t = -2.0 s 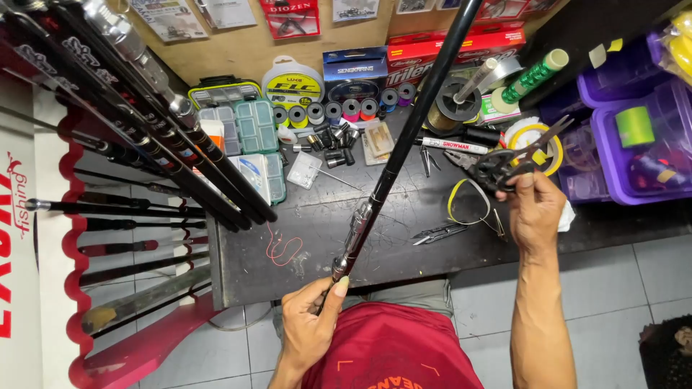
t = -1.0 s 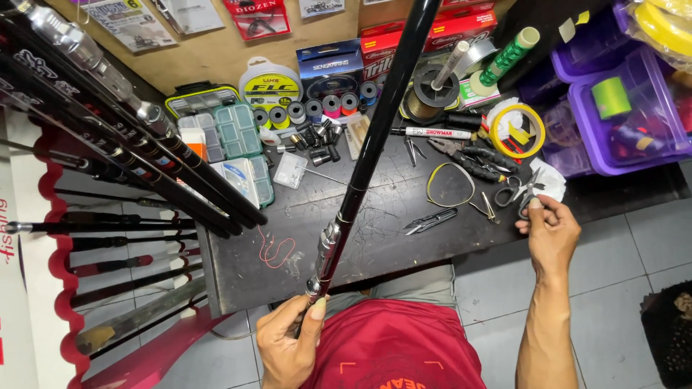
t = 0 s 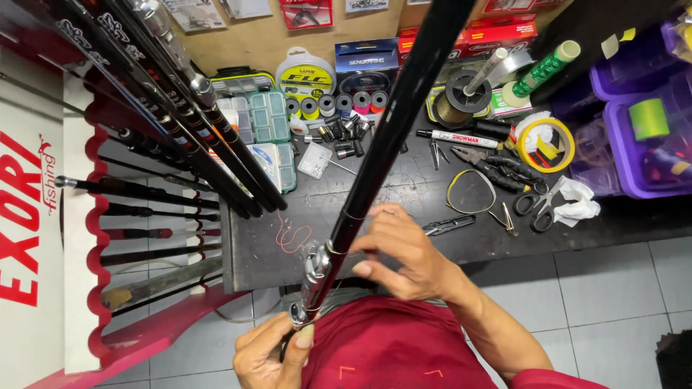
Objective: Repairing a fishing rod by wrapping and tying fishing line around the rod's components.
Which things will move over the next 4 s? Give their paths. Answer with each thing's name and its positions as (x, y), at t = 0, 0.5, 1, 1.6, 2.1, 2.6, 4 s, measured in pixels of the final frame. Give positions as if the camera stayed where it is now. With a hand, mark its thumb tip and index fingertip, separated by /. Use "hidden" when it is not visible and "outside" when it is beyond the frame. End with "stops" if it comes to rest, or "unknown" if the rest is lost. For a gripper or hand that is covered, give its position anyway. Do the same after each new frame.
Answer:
black fishing rod with metal reel seat: (360, 197) (306, 206) (345, 189) (353, 183) (350, 175) (323, 149) (418, 143)
thin strand of fishing line: hidden (362, 283) (364, 277) (396, 194) (426, 199) hidden (432, 262)
left hand: (309, 331)/(313, 313) (282, 347)/(295, 326) (299, 331)/(307, 313) (303, 324)/(312, 308) (303, 315)/(313, 303) (288, 305)/(300, 293) (340, 265)/(347, 263)
right hand: (355, 268)/(350, 254) (451, 215)/(443, 225) (438, 220)/(443, 207) (472, 31)/(499, 59) (567, 10)/(563, 27) (527, 190)/(528, 149) (474, 280)/(474, 282)

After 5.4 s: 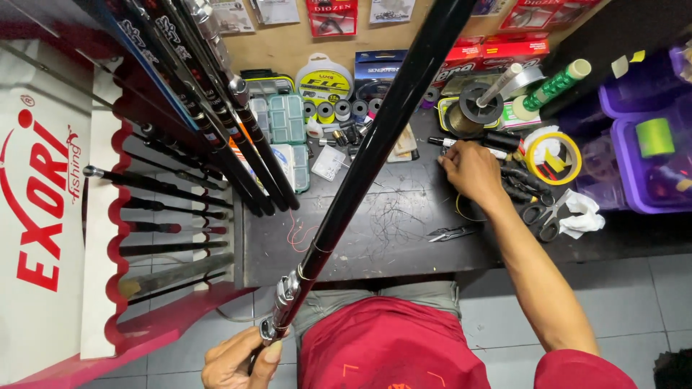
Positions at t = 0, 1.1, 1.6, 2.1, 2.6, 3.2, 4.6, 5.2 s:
black fishing rod with metal reel seat: (334, 221) (359, 209) (358, 209) (379, 193) (456, 164) (377, 195) (415, 185) (407, 176)
left hand: (276, 344)/(285, 325) (298, 327)/(299, 342) (298, 329)/(307, 319) (315, 308)/(315, 305) (361, 277)/(361, 270) (305, 305)/(309, 298) (317, 296)/(321, 292) (322, 286)/(326, 281)
right hand: (443, 160)/(450, 160) (456, 150)/(457, 154) (522, 143)/(526, 149) (500, 191)/(510, 188) (408, 282)/(366, 226) (560, 278)/(548, 271) (429, 187)/(416, 161) (421, 274)/(434, 280)

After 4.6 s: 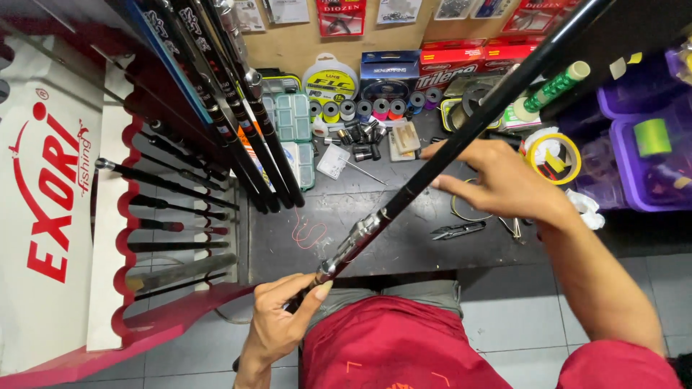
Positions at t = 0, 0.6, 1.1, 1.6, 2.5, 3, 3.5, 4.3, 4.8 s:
black fishing rod with metal reel seat: (422, 179) (414, 171) (378, 207) (401, 226) (457, 188) (517, 194) (511, 170) (458, 162) (405, 211)
thin strand of fishing line: hidden hidden (600, 93) (570, 33) (469, 163) (416, 231) hidden hidden hidden
left hand: (326, 287)/(329, 284) (330, 278)/(334, 273) (299, 310)/(300, 303) (302, 320)/(296, 335) (365, 314)/(378, 346) (390, 316)/(399, 346) (386, 291)/(394, 310) (367, 271)/(367, 262) (320, 307)/(319, 300)
right hand: (436, 181)/(422, 156) (430, 262)/(442, 269) outside unknown

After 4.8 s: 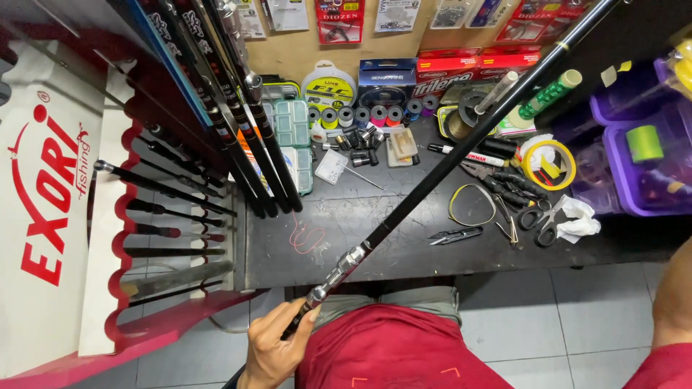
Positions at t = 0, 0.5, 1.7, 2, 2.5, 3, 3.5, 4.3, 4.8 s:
black fishing rod with metal reel seat: (398, 215) (388, 230) (460, 137) (459, 134) (458, 141) (456, 139) (464, 138) (477, 138) (482, 143)
thin strand of fishing line: hidden (588, 45) hidden hidden (400, 269) (403, 269) (406, 268) (423, 266) (429, 260)
left hand: (312, 312)/(311, 304) (301, 334)/(304, 327) (375, 275)/(391, 288) (380, 264)/(394, 283) (379, 263)/(396, 283) (381, 258)/(396, 278) (384, 252)/(398, 275) (393, 267)/(401, 265) (403, 271)/(392, 260)

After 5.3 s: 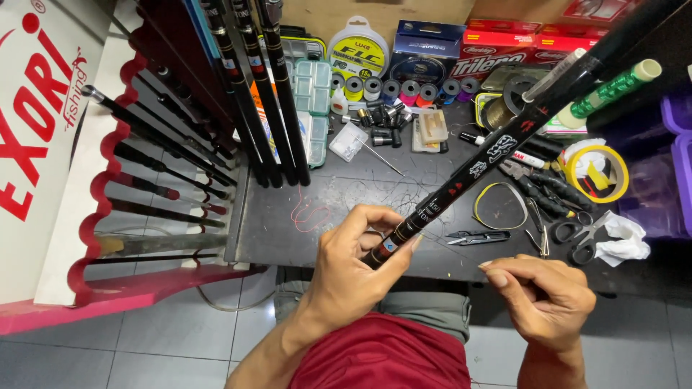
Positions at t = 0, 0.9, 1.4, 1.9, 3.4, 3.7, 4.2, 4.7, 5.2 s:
black fishing rod with metal reel seat: (546, 106) (552, 97) (554, 102) (559, 108) (541, 126) (534, 126) (520, 135) (534, 106) (536, 89)
thin strand of fishing line: (454, 251) (459, 251) (455, 254) (454, 255) (449, 262) (447, 257) (449, 254) (450, 244) (452, 232)
left hand: (417, 245)/(403, 221) (419, 250)/(405, 224) (419, 258)/(420, 242) (423, 258)/(410, 233) (418, 259)/(407, 237) (415, 251)/(405, 234) (416, 249)/(405, 228) (418, 239)/(416, 225) (420, 223)/(419, 208)
right hand: (494, 268)/(490, 271) (495, 267)/(494, 267) (491, 266)/(489, 268) (490, 269)/(488, 268) (484, 273)/(485, 274) (484, 272)/(485, 271) (483, 268)/(483, 268) (482, 258)/(482, 261) (484, 251)/(483, 252)

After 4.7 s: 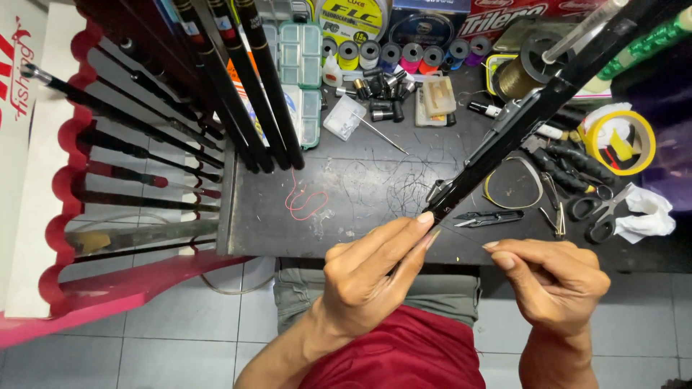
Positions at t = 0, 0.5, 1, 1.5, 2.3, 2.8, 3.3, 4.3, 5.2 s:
black fishing rod with metal reel seat: (575, 71) (578, 48) (588, 57) (581, 51) (582, 55) (579, 58) (577, 59) (588, 63) (593, 71)
thin strand of fishing line: (463, 237) (466, 223) (464, 229) (455, 224) (457, 224) (459, 223) (459, 221) (465, 224) (466, 229)
left hand: (427, 234)/(426, 221) (429, 216)/(429, 200) (431, 232)/(425, 213) (425, 224)/(409, 200) (425, 223)/(421, 207) (425, 224)/(421, 207) (427, 219)/(425, 204) (432, 226)/(428, 209) (436, 248)/(425, 206)
right hand: (497, 248)/(497, 250) (500, 240)/(498, 241) (499, 239)/(494, 243) (491, 236)/(486, 238) (492, 236)/(489, 238) (495, 234)/(491, 237) (496, 232)/(491, 234) (499, 237)/(496, 239) (498, 241)/(496, 242)

